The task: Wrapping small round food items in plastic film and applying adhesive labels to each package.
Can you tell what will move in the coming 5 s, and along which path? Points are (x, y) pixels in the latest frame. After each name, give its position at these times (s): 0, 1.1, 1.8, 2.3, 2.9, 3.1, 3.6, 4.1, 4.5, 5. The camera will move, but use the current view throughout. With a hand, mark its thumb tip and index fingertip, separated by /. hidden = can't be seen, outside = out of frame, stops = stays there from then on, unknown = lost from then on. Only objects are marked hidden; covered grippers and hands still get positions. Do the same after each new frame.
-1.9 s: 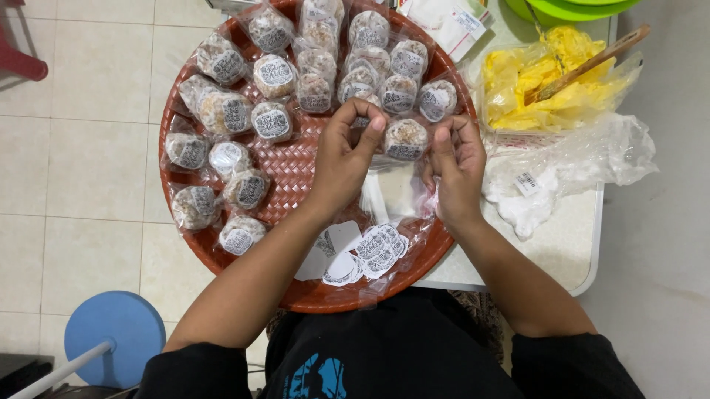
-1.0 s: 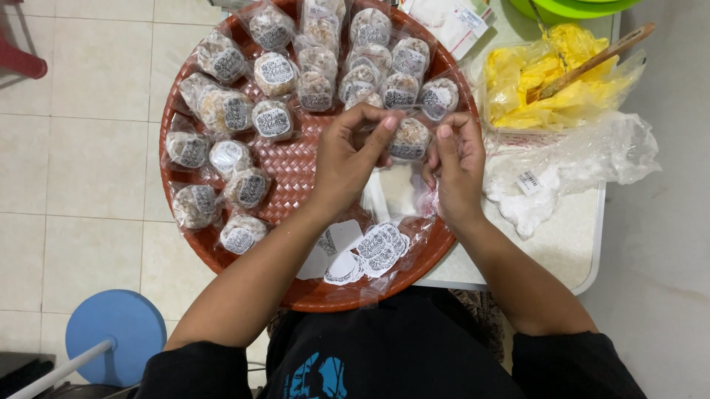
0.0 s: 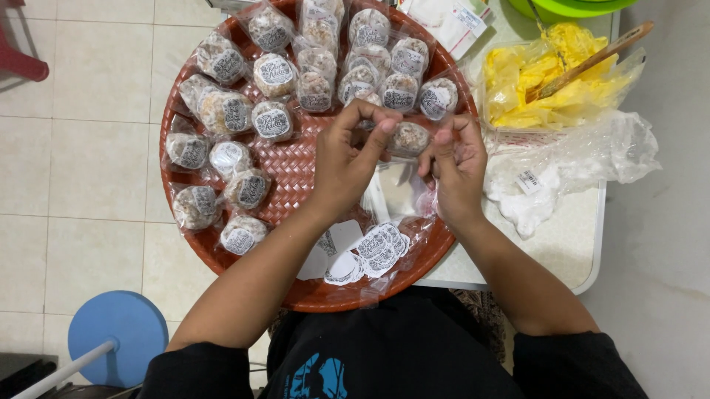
wrapped round pastry with label: (408, 140) (407, 128) (411, 118) (417, 120) (411, 127) (410, 128) (418, 141) (410, 136) (363, 106) (292, 173)
left hand: (392, 121)/(388, 126) (386, 119)/(377, 134) (387, 121)/(380, 138) (391, 127)/(381, 143) (392, 126)/(404, 99) (377, 125)/(393, 106) (414, 152)/(432, 146) (382, 147)/(393, 97) (378, 128)/(361, 90) (285, 187)/(287, 160)
right hand: (443, 128)/(438, 133) (441, 135)/(434, 143) (444, 136)/(433, 147) (440, 140)/(437, 152) (429, 146)/(432, 156) (430, 146)/(433, 159) (465, 124)/(418, 132) (426, 136)/(418, 138) (430, 136)/(435, 134) (423, 133)/(431, 131)

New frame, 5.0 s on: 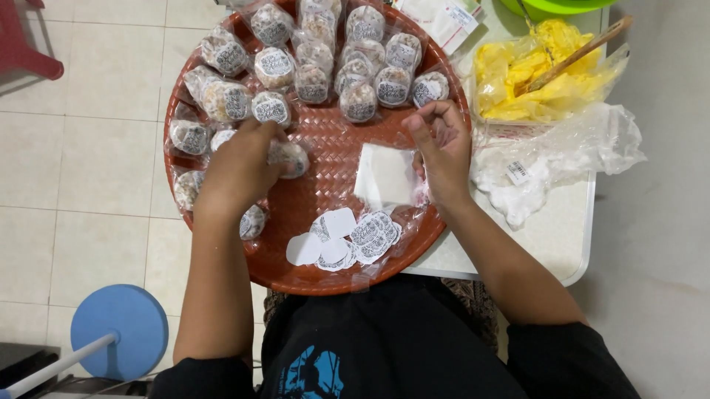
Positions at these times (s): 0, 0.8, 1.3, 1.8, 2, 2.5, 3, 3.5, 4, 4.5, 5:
wrapped round pastry with label: (312, 84) (312, 84) (317, 81) (391, 126) (395, 118) (391, 123) hidden hidden hidden (378, 122) (367, 122)
left hand: (281, 171)/(284, 145) (281, 80)/(296, 58) (291, 70)/(304, 69) (366, 90)/(370, 90) (381, 100)/(381, 84) (381, 99)/(379, 88) (401, 122)/(402, 120) (400, 123)/(394, 122) (400, 127)/(393, 126) (375, 103)/(368, 105) (353, 83)/(354, 92)
right hand: (412, 118)/(420, 118) (419, 114)/(419, 120) (419, 115)/(417, 121) (393, 136)/(392, 116) (397, 124)/(400, 111) (392, 135)/(399, 115) (407, 128)/(413, 123) (409, 129)/(409, 121) (406, 131)/(405, 133) (449, 133)/(445, 135) (465, 109)/(459, 115)

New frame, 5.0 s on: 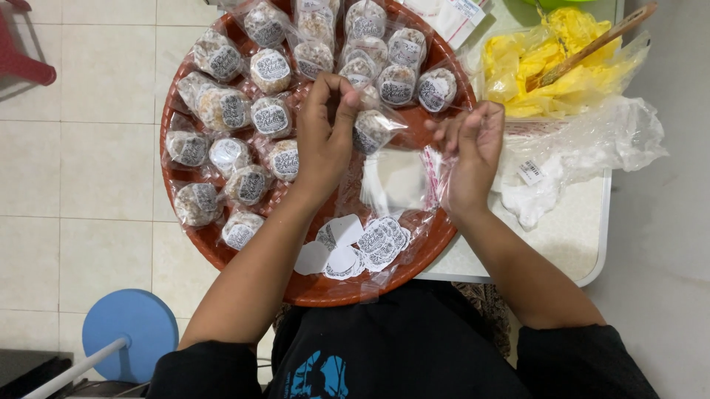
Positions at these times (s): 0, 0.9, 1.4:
wrapped round pastry with label: (372, 130) (388, 138) (401, 139)
left hand: (356, 91)/(357, 99) (371, 100)/(372, 108) (370, 105)/(374, 114)
right hand: (475, 111)/(469, 117) (413, 124)/(415, 118) (436, 121)/(430, 124)

